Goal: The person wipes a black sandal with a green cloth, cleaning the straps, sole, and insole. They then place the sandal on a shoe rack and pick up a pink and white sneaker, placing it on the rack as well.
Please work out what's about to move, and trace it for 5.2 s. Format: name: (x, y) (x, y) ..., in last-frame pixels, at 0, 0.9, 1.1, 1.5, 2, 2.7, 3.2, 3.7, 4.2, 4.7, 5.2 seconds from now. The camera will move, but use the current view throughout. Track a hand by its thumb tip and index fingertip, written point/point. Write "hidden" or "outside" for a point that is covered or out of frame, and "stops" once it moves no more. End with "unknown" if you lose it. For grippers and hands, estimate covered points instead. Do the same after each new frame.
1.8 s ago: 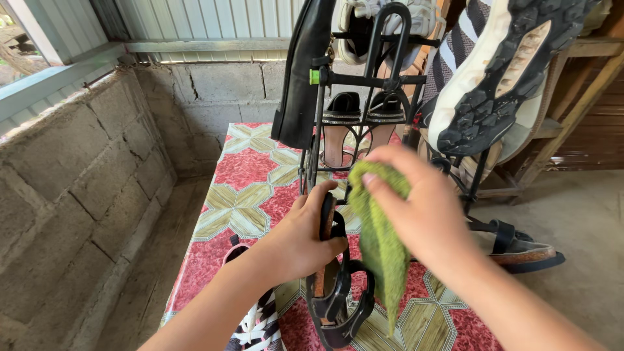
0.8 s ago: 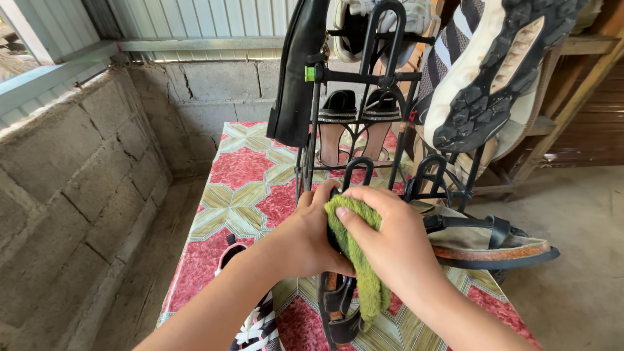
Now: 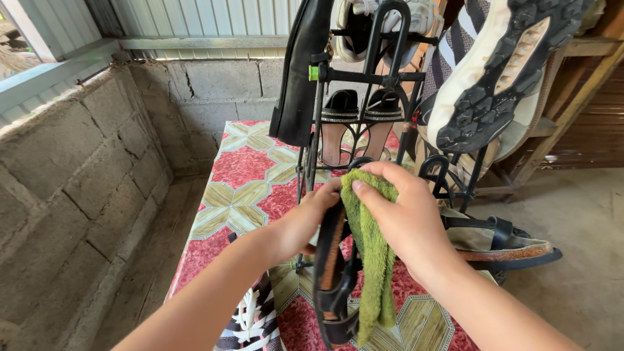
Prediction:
black two-strap sandal: (333, 271) (336, 264) (340, 264) (335, 267) (321, 276) (298, 242) (296, 242) (305, 234) (314, 242) (337, 253) (349, 255)
green cloth: (372, 249) (357, 266) (373, 267) (362, 272) (388, 279) (340, 238) (343, 231) (388, 286) (402, 289) (420, 282) (393, 280)
left hand: (336, 194)/(346, 183) (334, 191)/(342, 186) (342, 192)/(350, 185) (345, 217)/(319, 186) (320, 243)/(291, 229) (276, 205)/(303, 230) (264, 205)/(298, 227) (216, 193)/(258, 216) (235, 208)/(271, 236) (292, 246)/(270, 242) (360, 284)/(348, 253)
right hand: (358, 187)/(360, 178) (345, 256)/(348, 231) (352, 240)/(357, 217) (351, 272)/(353, 247) (374, 247)/(383, 224) (340, 287)/(331, 263) (343, 283)/(335, 256) (363, 255)/(363, 217) (371, 272)/(365, 227) (389, 261)/(372, 222) (379, 262)/(355, 230)

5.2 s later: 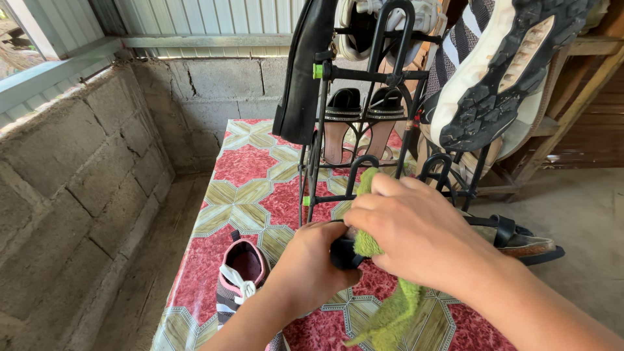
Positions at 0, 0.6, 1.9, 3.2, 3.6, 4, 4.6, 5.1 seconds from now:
black two-strap sandal: (346, 249) (351, 240) (356, 245) (354, 261) (341, 269) (330, 280) (337, 272) (309, 272)
green cloth: (390, 273) (376, 255) (392, 244) (389, 255) (402, 241) (364, 261) (374, 259) (374, 265)
left hand: (357, 277)/(345, 247) (370, 244)/(366, 215) (367, 265)/(356, 228) (370, 279)/(354, 246) (366, 241)/(352, 223) (350, 246)/(347, 212) (351, 254)/(348, 222) (320, 257)/(316, 228)
right hand: (376, 255)/(352, 223) (357, 211)/(365, 186) (376, 180)/(384, 164) (371, 196)/(374, 185) (376, 167)/(392, 157) (337, 212)/(341, 191) (354, 192)/(363, 182) (368, 192)/(377, 194)

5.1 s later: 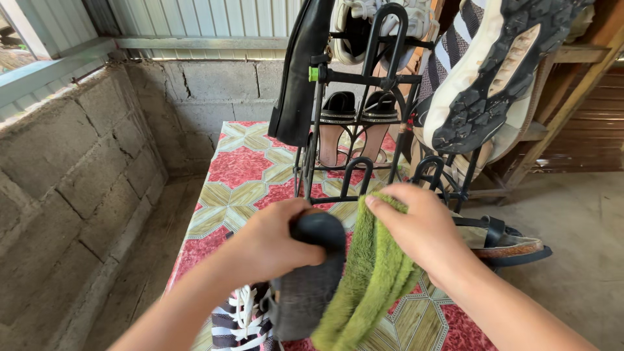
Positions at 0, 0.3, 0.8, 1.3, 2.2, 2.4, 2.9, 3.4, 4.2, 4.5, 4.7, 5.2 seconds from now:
black two-strap sandal: (307, 275) (303, 277) (299, 276) (296, 269) (305, 274) (310, 273) (303, 276) (310, 273) (314, 255) (298, 241) (310, 256) (310, 254)
green cloth: (372, 268) (330, 245) (337, 259) (331, 235) (329, 252) (338, 253) (336, 260) (314, 237) (313, 219) (334, 244) (316, 231) (318, 230)
left hand: (319, 260)/(315, 231) (325, 273)/(327, 222) (318, 270)/(316, 218) (296, 187)/(306, 192) (311, 186)/(322, 192) (311, 188)/(303, 195) (323, 245)/(307, 210) (272, 164)/(313, 196) (260, 148)/(290, 170) (236, 155)/(265, 172) (252, 160)/(279, 177) (245, 158)/(274, 173)
right hand: (366, 196)/(375, 197) (313, 213)/(324, 201) (311, 216)/(315, 207) (321, 195)/(341, 184) (317, 218)/(330, 202) (332, 218)/(345, 208) (327, 237)/(332, 219) (305, 221)/(311, 198) (302, 216)/(303, 191) (315, 232)/(316, 207) (302, 228)/(304, 203) (306, 232)/(307, 206)

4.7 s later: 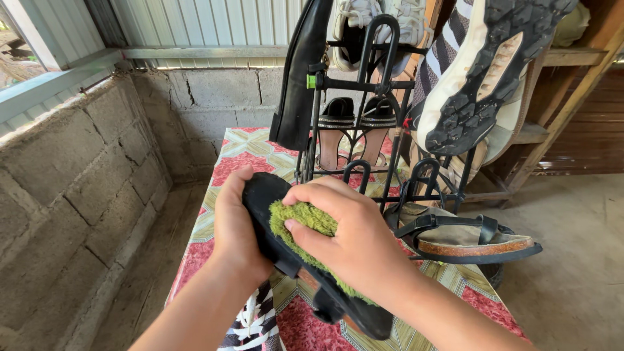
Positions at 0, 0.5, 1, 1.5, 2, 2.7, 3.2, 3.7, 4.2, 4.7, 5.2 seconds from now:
black two-strap sandal: (307, 258) (307, 257) (305, 252) (308, 267) (324, 284) (351, 293) (355, 279) (318, 257) (274, 216) (258, 214) (262, 216)
green cloth: (312, 234) (313, 233) (314, 233) (360, 290) (365, 277) (372, 258) (387, 249) (402, 265) (327, 255) (327, 289) (355, 273)
left hand: (249, 165)/(275, 181) (242, 164)/(270, 178) (245, 160)/(273, 176) (319, 200)/(329, 201) (380, 343)/(410, 309) (295, 225)/(285, 212) (287, 223)/(335, 223) (249, 196)/(304, 195) (205, 162)/(276, 160) (194, 162)/(254, 163) (194, 162)/(259, 158)
right hand: (298, 231)/(299, 206) (302, 234)/(303, 209) (302, 231)/(303, 206) (351, 237)/(339, 245) (378, 268)/(361, 272) (384, 274)/(368, 270) (393, 267)/(373, 243) (406, 244)/(417, 213) (325, 301)/(323, 248) (350, 240)/(349, 230) (361, 204)/(366, 200)

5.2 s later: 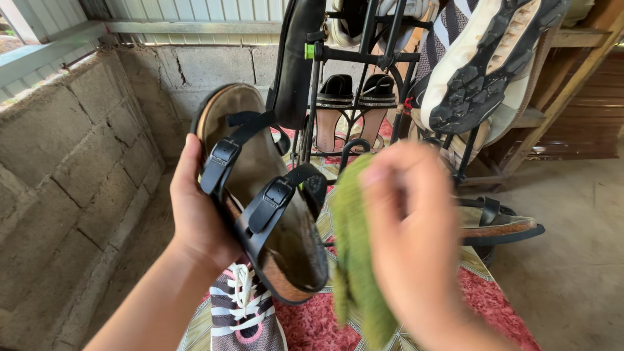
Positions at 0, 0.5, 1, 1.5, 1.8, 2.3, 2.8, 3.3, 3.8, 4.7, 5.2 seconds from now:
black two-strap sandal: (261, 193) (272, 198) (284, 194) (291, 196) (286, 197) (307, 205) (286, 193) (281, 185) (248, 157) (282, 172) (254, 165)
green cloth: (359, 249) (320, 211) (337, 207) (321, 175) (315, 204) (359, 189) (323, 189) (313, 182) (344, 257) (314, 170) (315, 217)
left hand: (190, 136)/(257, 134) (203, 149)/(266, 140) (215, 149)/(276, 140) (220, 148)/(282, 150) (215, 142)/(280, 139) (234, 146)/(294, 162) (214, 134)/(283, 134) (212, 126)/(276, 127) (173, 100)/(245, 100) (216, 115)/(280, 115) (179, 114)/(243, 106)
right hand: (365, 179)/(371, 174) (300, 258)/(299, 233) (309, 221)/(306, 197) (297, 212)/(279, 151) (303, 228)/(271, 185) (294, 204)/(286, 145) (314, 231)/(280, 180) (314, 228)/(272, 182) (335, 245)/(314, 224) (301, 195)/(265, 138) (313, 245)/(297, 199)

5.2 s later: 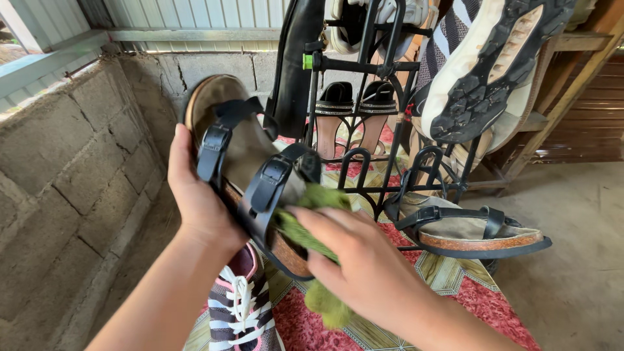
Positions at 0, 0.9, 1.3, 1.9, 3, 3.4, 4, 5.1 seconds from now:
black two-strap sandal: (255, 175) (262, 179) (264, 184) (265, 172) (269, 186) (257, 196) (283, 218) (347, 137)
green cloth: (317, 229) (287, 228) (293, 242) (291, 211) (296, 236) (359, 290) (371, 314) (371, 314)
left hand: (179, 124)/(245, 115) (226, 120)/(263, 138) (234, 119)/(265, 137) (239, 125)/(282, 140) (233, 139)/(276, 160) (227, 143)/(253, 158) (259, 170)/(255, 161) (392, 171)/(316, 121)
right hand: (315, 258)/(298, 210) (305, 262)/(278, 229) (306, 266)/(281, 230) (309, 232)/(283, 202) (318, 265)/(285, 230) (354, 255)/(347, 219) (343, 223)/(336, 244) (396, 141)/(375, 140)

